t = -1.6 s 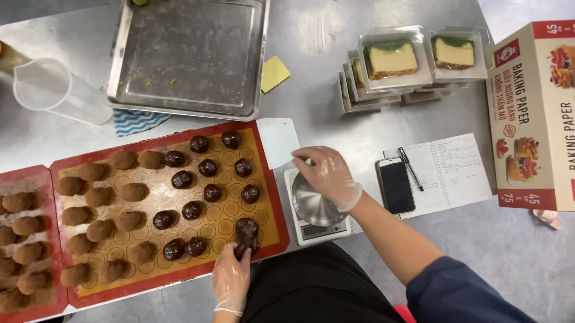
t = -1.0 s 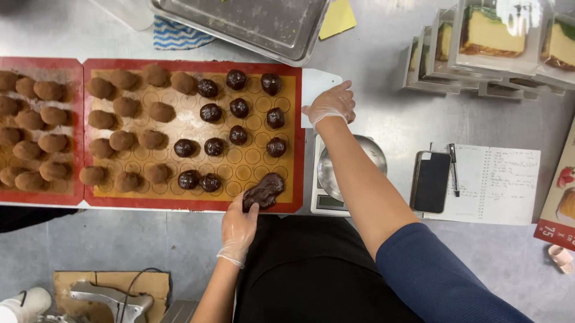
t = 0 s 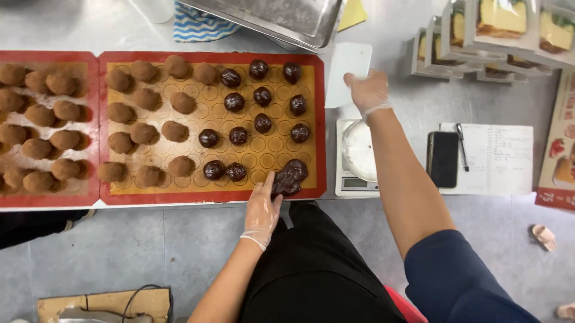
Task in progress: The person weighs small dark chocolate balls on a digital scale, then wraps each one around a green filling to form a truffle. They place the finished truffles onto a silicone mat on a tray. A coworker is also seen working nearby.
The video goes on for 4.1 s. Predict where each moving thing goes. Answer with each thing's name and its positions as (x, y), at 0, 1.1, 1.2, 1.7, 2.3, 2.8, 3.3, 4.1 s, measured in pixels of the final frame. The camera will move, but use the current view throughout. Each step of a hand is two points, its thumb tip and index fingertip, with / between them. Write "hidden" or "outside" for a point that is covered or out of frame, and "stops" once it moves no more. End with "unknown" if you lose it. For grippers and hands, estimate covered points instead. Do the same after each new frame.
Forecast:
white plastic dough scraper: (348, 74) (372, 204) (353, 220) (276, 180) (280, 178) (274, 177) (329, 206) (456, 184)
small piece of dark chocolate dough: hidden hidden hidden hidden hidden hidden (267, 184) (362, 166)
left hand: (281, 196)/(268, 171) (278, 190)/(271, 175) (278, 190)/(270, 177) (275, 189)/(268, 180) (275, 192)/(267, 173) (277, 189)/(265, 171) (267, 192)/(266, 178) (376, 165)/(361, 141)
right hand: (345, 77)/(352, 79) (391, 223)/(383, 186) (366, 223)/(361, 207) (281, 192)/(290, 194) (285, 188)/(296, 192) (279, 190)/(289, 193) (339, 211)/(341, 210) (466, 191)/(458, 196)

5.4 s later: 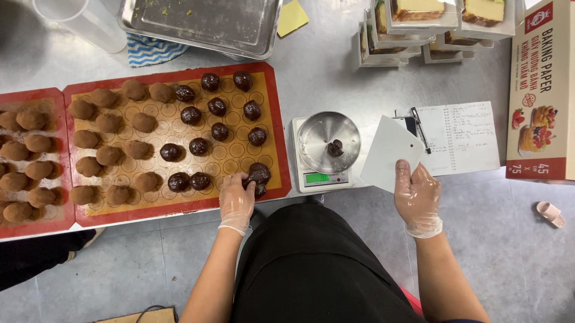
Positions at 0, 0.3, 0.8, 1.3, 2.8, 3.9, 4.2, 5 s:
white plastic dough scraper: (393, 155) (396, 155) (400, 161) (370, 154) (234, 187) (397, 167) (393, 168) (252, 189)
small piece of dark chocolate dough: (335, 148) (335, 148) (307, 146) (234, 161) stops
portion of dark chocolate dough: hidden hidden hidden hidden (242, 197) (331, 154) stops
left hand: (255, 183)/(245, 176) (308, 169)/(307, 146) (309, 155)/(307, 139) (234, 179)/(211, 165) (244, 198)/(235, 197) (250, 188)/(239, 178) (257, 190)/(237, 176) (238, 190)/(232, 190)
right hand: (402, 160)/(400, 161) (405, 161)/(402, 173) (410, 167)/(411, 181) (380, 160)/(380, 166) (241, 193)/(254, 190) (410, 171)/(409, 173) (403, 171)/(404, 179) (260, 199)/(274, 201)

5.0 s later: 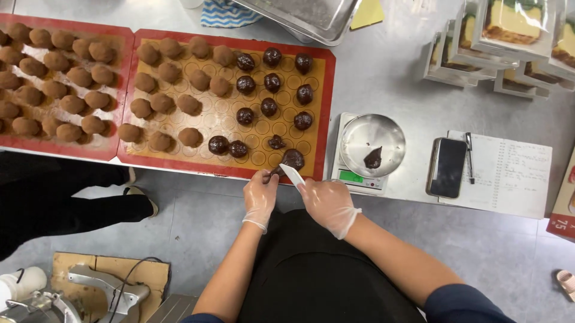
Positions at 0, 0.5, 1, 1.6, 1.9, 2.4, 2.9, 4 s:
white plastic dough scraper: (293, 176) (289, 172) (432, 191) (471, 176) (469, 175) (458, 180) (446, 176) (294, 181)
left hand: (275, 174)/(268, 172) (269, 179)/(266, 173) (375, 164)/(382, 142) (313, 169)/(312, 160) (331, 176)/(329, 165) (387, 170)/(372, 145) (362, 159)/(368, 145) (262, 176)/(252, 166)
right hand: (298, 187)/(310, 192) (295, 177)/(307, 182) (443, 197)/(441, 206) (487, 180)/(481, 188) (483, 179)/(479, 192) (470, 185)/(466, 195) (459, 182)/(454, 195) (301, 187)/(316, 195)

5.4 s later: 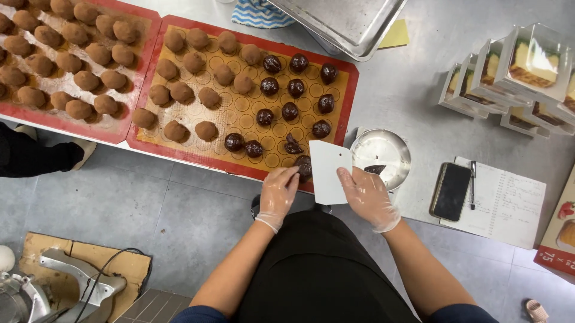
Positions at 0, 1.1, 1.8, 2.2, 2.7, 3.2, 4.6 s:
white plastic dough scraper: (330, 172) (446, 184) (511, 202) (501, 196) (497, 191) (455, 139) (356, 93)
large lump of dark chocolate dough: (304, 167) (304, 167) (327, 166) (314, 169) stops
left hand: (297, 176)/(296, 169) (319, 145)/(319, 135) (341, 171)/(336, 158) (324, 183)/(312, 168) (362, 184)/(353, 161) (387, 172)/(389, 161) (235, 175)/(257, 156)
right hand: (342, 170)/(345, 184) (455, 191)/(447, 206) (516, 210)/(499, 222) (506, 202)/(490, 214) (500, 195)/(487, 202) (465, 135)/(443, 143) (212, 199)/(202, 175)

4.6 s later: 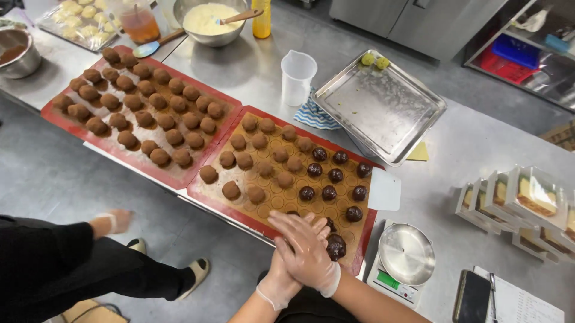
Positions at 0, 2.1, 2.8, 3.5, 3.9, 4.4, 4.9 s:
portion of dark chocolate dough: hidden (269, 214) (255, 226) (245, 242) (243, 256) (255, 240) (248, 255)
green filling ball: (381, 63) (405, 102) (265, 206) (206, 244) (182, 275) hidden hidden
left hand: (288, 228)/(307, 217) (273, 198)/(270, 192) (245, 220)/(254, 212) (234, 258)/(239, 222) (219, 280)/(227, 232) (233, 259)/(256, 243) (227, 247)/(255, 242)
right hand: (278, 240)/(272, 219) (403, 111)/(412, 102) (294, 219)/(284, 211) (249, 252)/(254, 228) (235, 279)/(238, 237) (240, 275)/(243, 265) (229, 278)/(231, 237)

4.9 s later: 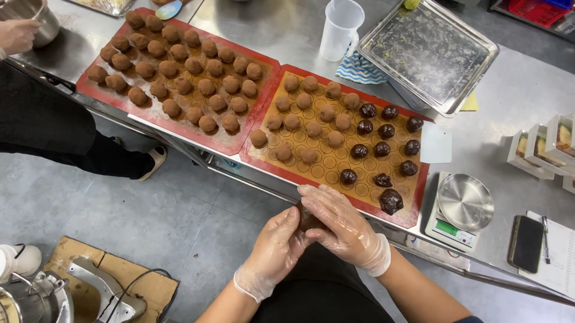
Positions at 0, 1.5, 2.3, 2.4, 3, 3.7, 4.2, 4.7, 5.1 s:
portion of dark chocolate dough: (308, 218) (315, 220) (302, 218) (303, 218) (314, 221) (310, 218) (364, 207) (422, 198) (424, 193)
green filling ball: hidden hidden (301, 216) (302, 216) (317, 219) (307, 215) (361, 206) (424, 198) (425, 192)
left hand: (295, 209)/(318, 204) (300, 202)/(321, 207) (300, 214)/(307, 200) (289, 203)/(303, 201) (312, 209)/(318, 193) (290, 200)/(302, 197) (346, 185)/(353, 183) (418, 192)/(410, 168) (411, 188)/(414, 178)
right hand: (307, 236)/(306, 196) (307, 238)/(316, 197) (321, 229)/(312, 212) (307, 242)/(314, 202) (318, 229)/(319, 214) (313, 230)/(314, 206) (369, 218)/(374, 188) (435, 192)/(415, 190) (435, 202)/(422, 185)

